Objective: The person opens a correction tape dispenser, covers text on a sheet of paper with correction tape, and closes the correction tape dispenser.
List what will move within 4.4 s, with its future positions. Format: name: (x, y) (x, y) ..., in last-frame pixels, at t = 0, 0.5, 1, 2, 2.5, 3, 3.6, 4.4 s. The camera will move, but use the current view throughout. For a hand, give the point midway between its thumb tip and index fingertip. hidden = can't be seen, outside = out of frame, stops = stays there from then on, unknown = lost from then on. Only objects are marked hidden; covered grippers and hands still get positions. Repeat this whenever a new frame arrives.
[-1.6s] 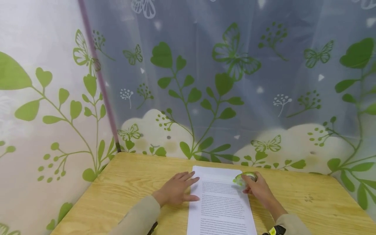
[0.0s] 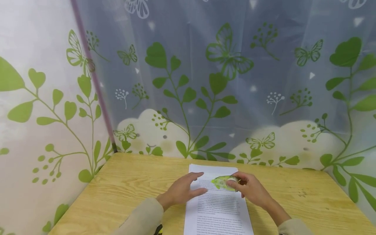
green and clear correction tape dispenser: (224, 182) (222, 186) (221, 188) (219, 191) (218, 191) stops
left hand: (205, 177) (208, 180) (211, 183) (214, 193) (211, 195) (207, 195) (204, 193) (204, 192)
right hand: (226, 178) (225, 182) (224, 183) (222, 187) (221, 188) (221, 189) (220, 192) (218, 190)

